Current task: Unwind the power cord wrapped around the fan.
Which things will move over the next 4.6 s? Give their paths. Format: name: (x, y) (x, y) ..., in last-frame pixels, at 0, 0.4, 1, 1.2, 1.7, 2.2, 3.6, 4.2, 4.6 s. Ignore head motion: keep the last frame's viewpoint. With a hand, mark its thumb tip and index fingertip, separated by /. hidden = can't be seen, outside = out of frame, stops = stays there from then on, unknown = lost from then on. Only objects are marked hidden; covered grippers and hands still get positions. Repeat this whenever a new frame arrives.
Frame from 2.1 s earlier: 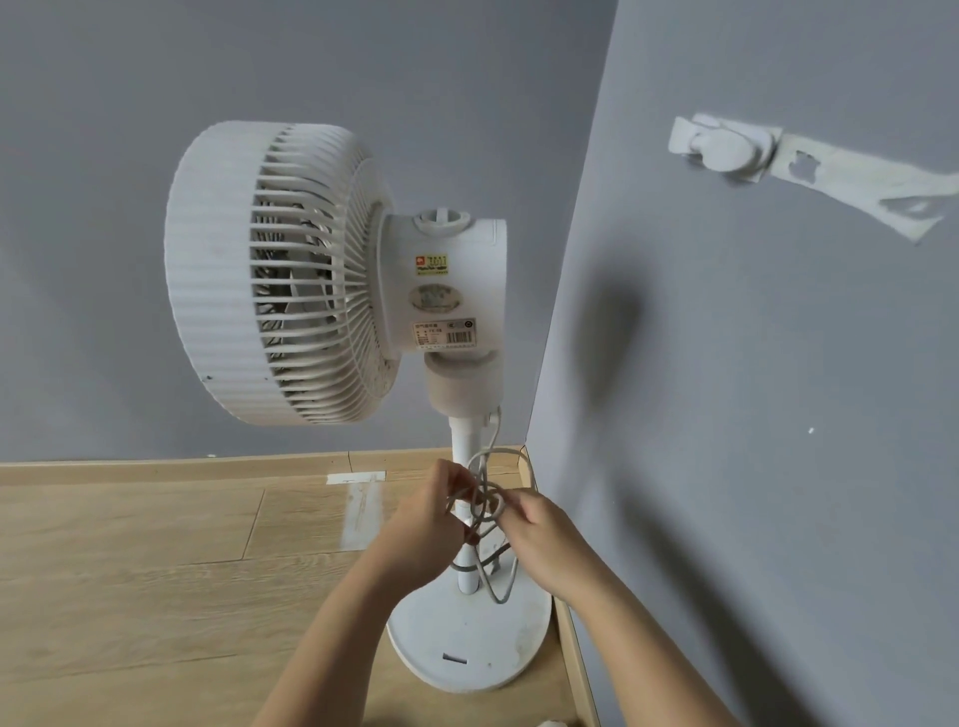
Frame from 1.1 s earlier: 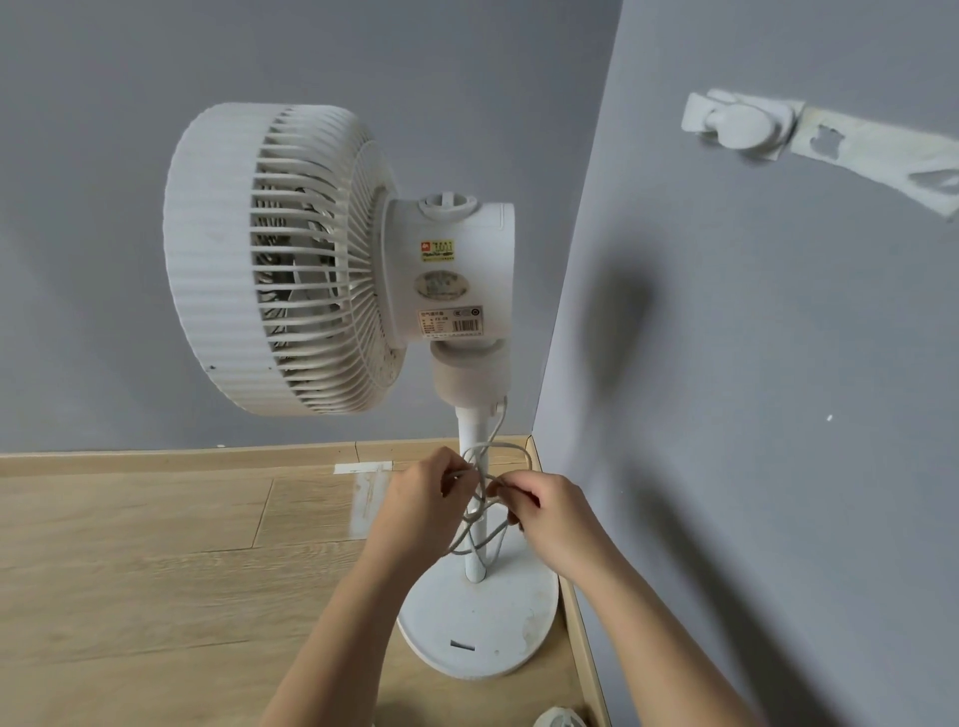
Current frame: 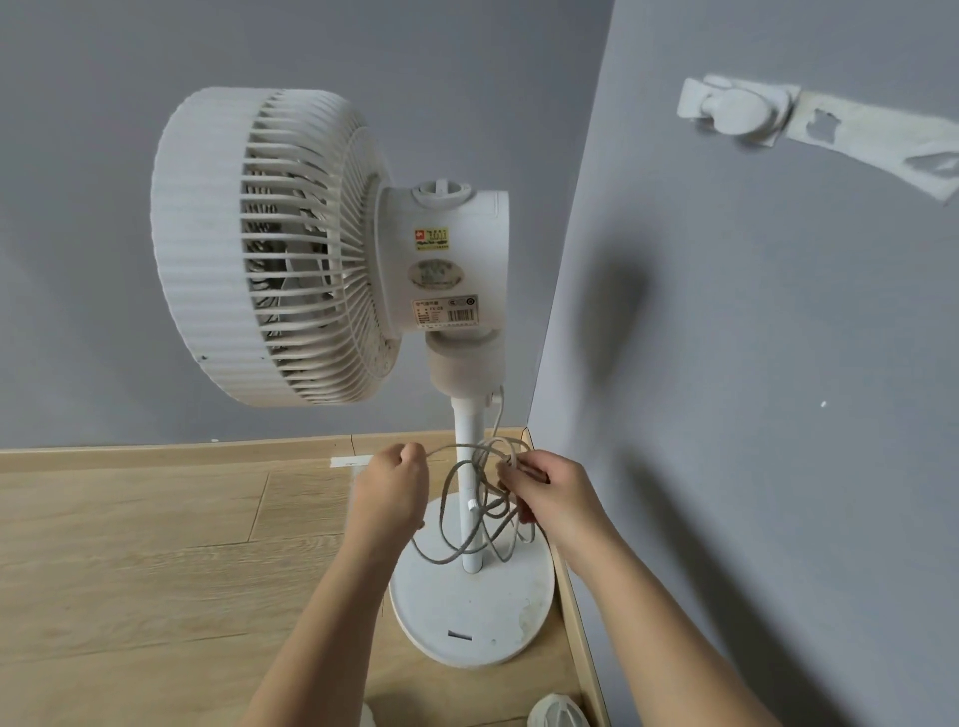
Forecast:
white fan power cord: (479, 501) (492, 491) (492, 514) (492, 509) (494, 503) (491, 496) (501, 487) (493, 498) (505, 469)
left hand: (409, 453)/(420, 473) (428, 433)/(442, 454) (400, 501)/(423, 508) (437, 491)/(445, 488) (447, 467)/(461, 490) (418, 467)/(435, 485) (388, 445)/(407, 440) (398, 431)/(421, 435) (481, 462)/(480, 473)
right hand: (500, 468)/(499, 476) (528, 460)/(517, 454) (538, 494)/(512, 462) (520, 486)/(499, 467) (510, 485)/(497, 475) (505, 485)/(481, 489) (523, 480)/(504, 490) (519, 483)/(498, 495) (521, 486)/(494, 491)

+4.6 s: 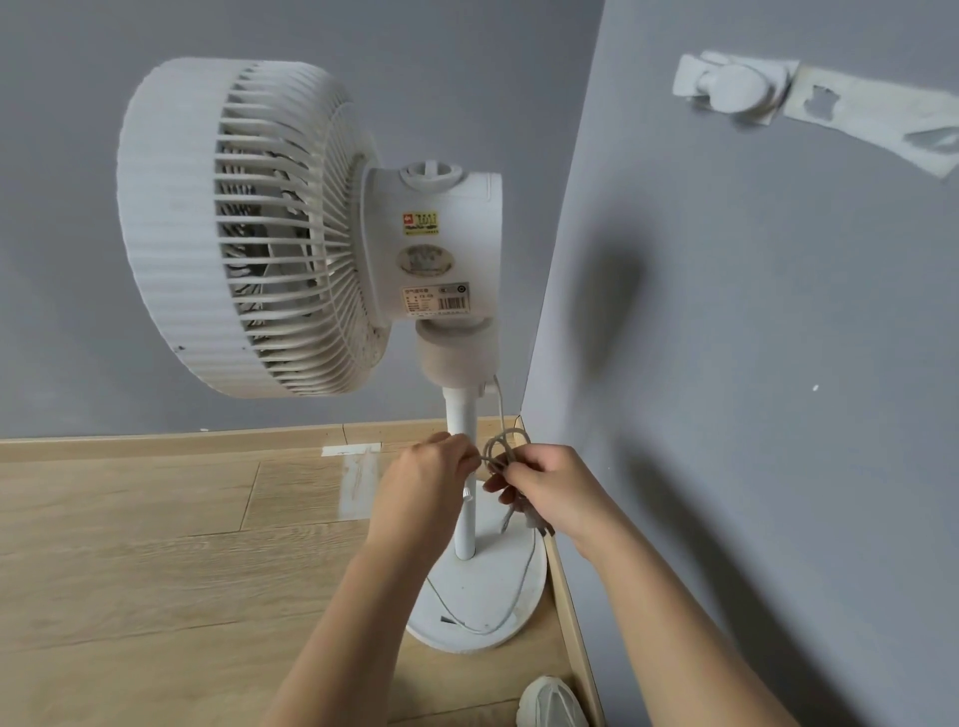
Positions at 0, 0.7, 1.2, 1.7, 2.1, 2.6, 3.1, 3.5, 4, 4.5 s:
white fan power cord: (498, 456) (498, 484) (520, 481) (530, 488) (500, 477) (451, 434) (449, 498) (438, 506) (471, 510) (436, 481)
left hand: (473, 450)/(472, 460) (406, 403)/(429, 411) (400, 490)/(442, 480) (527, 524)/(517, 512) (457, 466)/(469, 498) (363, 446)/(382, 471) (404, 520)/(414, 550) (382, 569)/(401, 596) (412, 505)/(427, 530) (344, 475)/(366, 466)
right hand: (513, 473)/(486, 478) (526, 462)/(508, 452) (530, 437)/(511, 436) (537, 415)/(510, 398) (541, 406)/(529, 406) (577, 417)/(566, 420) (531, 439)/(524, 430) (510, 428)/(499, 436) (503, 423)/(480, 422) (525, 432)/(538, 434)

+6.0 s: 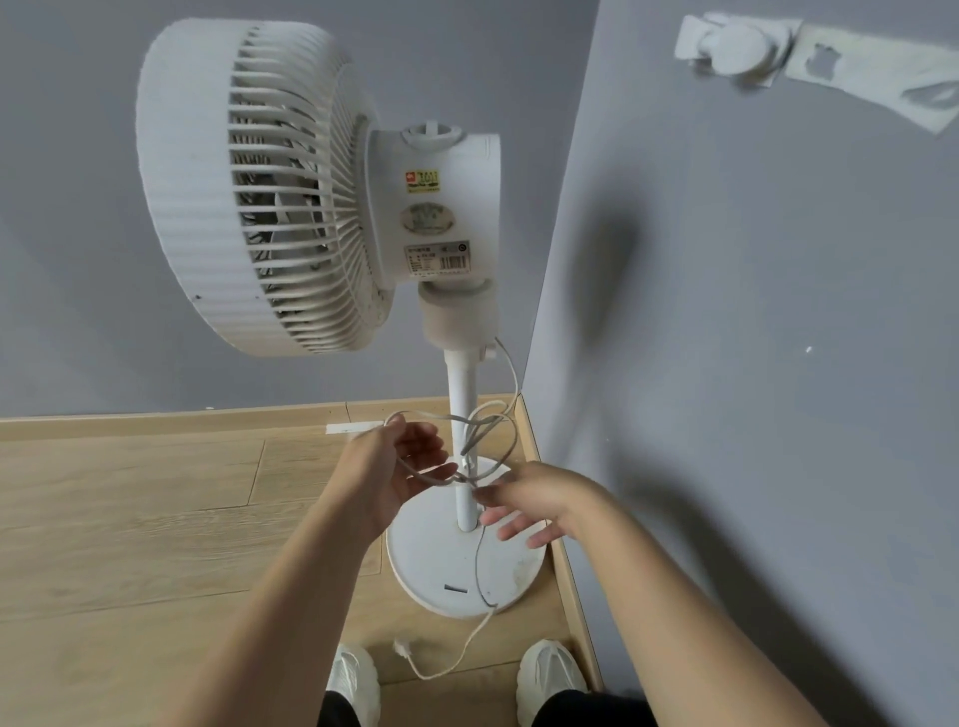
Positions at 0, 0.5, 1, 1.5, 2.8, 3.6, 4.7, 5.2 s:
white fan power cord: (470, 450) (498, 442) (489, 434) (514, 453) (500, 433) (507, 473) (505, 473) (507, 484)
left hand: (406, 414)/(437, 432) (448, 476)/(472, 487) (471, 459)/(471, 488) (381, 448)/(375, 452) (393, 423)/(417, 418) (373, 440)/(428, 405) (480, 490)/(491, 513) (436, 511)/(450, 530)
right hand: (473, 487)/(481, 496) (493, 464)/(483, 485) (486, 439)/(483, 466) (525, 446)/(519, 468) (527, 438)/(509, 447) (533, 422)/(516, 444) (539, 406)/(540, 424) (531, 397)/(525, 400)

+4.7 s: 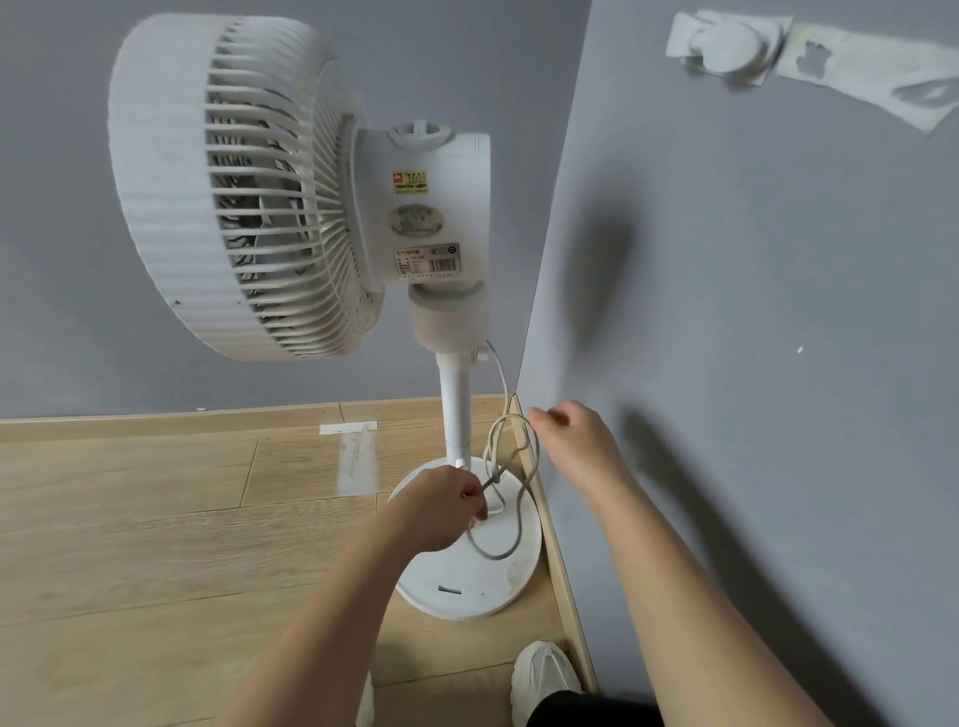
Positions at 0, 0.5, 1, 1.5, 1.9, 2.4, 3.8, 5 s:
white fan power cord: (498, 474) (500, 485) (473, 466) (487, 479) (493, 474) (497, 479) (447, 439) (454, 522)
left hand: (473, 491)/(484, 515) (429, 512)/(442, 532) (418, 477)/(434, 501) (447, 463)/(464, 459) (456, 458)/(456, 472) (501, 452)/(520, 471) (386, 497)/(410, 492) (430, 495)/(442, 512)
right hand: (532, 406)/(534, 424) (524, 397)/(518, 400) (512, 448)/(492, 437) (503, 463)/(489, 485) (522, 446)/(505, 457) (525, 425)/(500, 436) (555, 383)/(554, 409) (497, 434)/(483, 441)

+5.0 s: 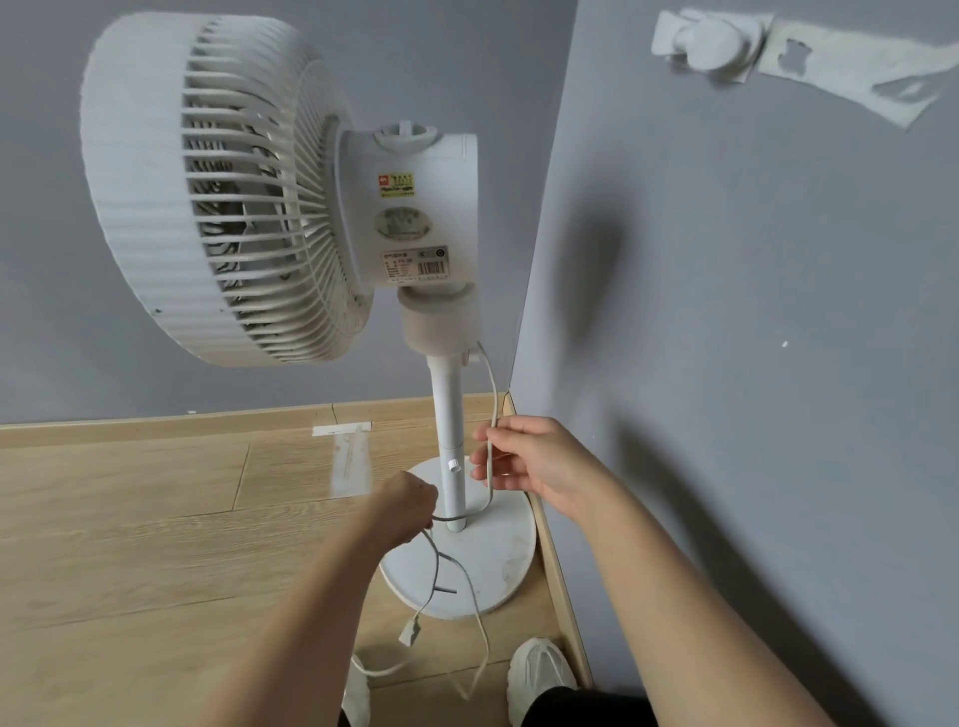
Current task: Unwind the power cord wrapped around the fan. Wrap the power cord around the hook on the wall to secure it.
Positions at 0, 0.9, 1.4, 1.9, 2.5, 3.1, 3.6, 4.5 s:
white fan power cord: (447, 522) (510, 491) (458, 466) (470, 478) (568, 424) (584, 385) (628, 227) (667, 190)
left hand: (423, 495)/(434, 512) (489, 504)/(492, 501) (427, 488)/(438, 506) (446, 500)/(454, 527) (485, 398)/(490, 423) (502, 285)/(510, 271) (547, 135)/(548, 151) (615, 115)/(608, 135)
right hand: (488, 433)/(474, 440) (513, 418)/(499, 407) (519, 389)/(509, 392) (530, 366)/(514, 369) (538, 265)/(522, 277) (552, 221)/(551, 229) outside outside

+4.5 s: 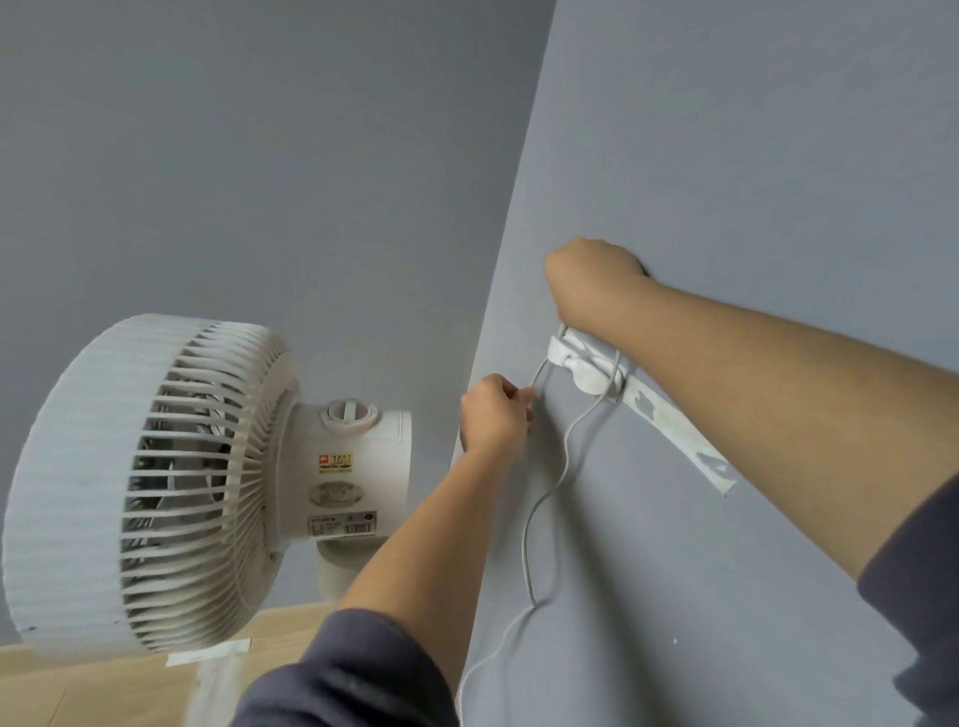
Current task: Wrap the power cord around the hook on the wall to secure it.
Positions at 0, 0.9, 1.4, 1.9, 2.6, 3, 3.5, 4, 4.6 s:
white fan power cord: (566, 457) (585, 452) (626, 433) (617, 416) (501, 414) (502, 378) (514, 363) (565, 335) (616, 385)
left hand: (522, 387)/(518, 402) (531, 400)/(529, 413) (597, 404)/(613, 445) (619, 503)/(608, 521) (478, 429)/(490, 447) (481, 409)/(498, 415) (497, 404)/(515, 407) (546, 381)/(564, 396) (615, 458)/(616, 483)
right hand: (589, 284)/(573, 279) (614, 283)/(597, 285) (623, 321)/(621, 323) (614, 314)/(611, 324) (522, 410)/(524, 401) (539, 347)/(526, 350) (542, 329)/(535, 329) (595, 307)/(595, 301) (617, 296)/(589, 320)

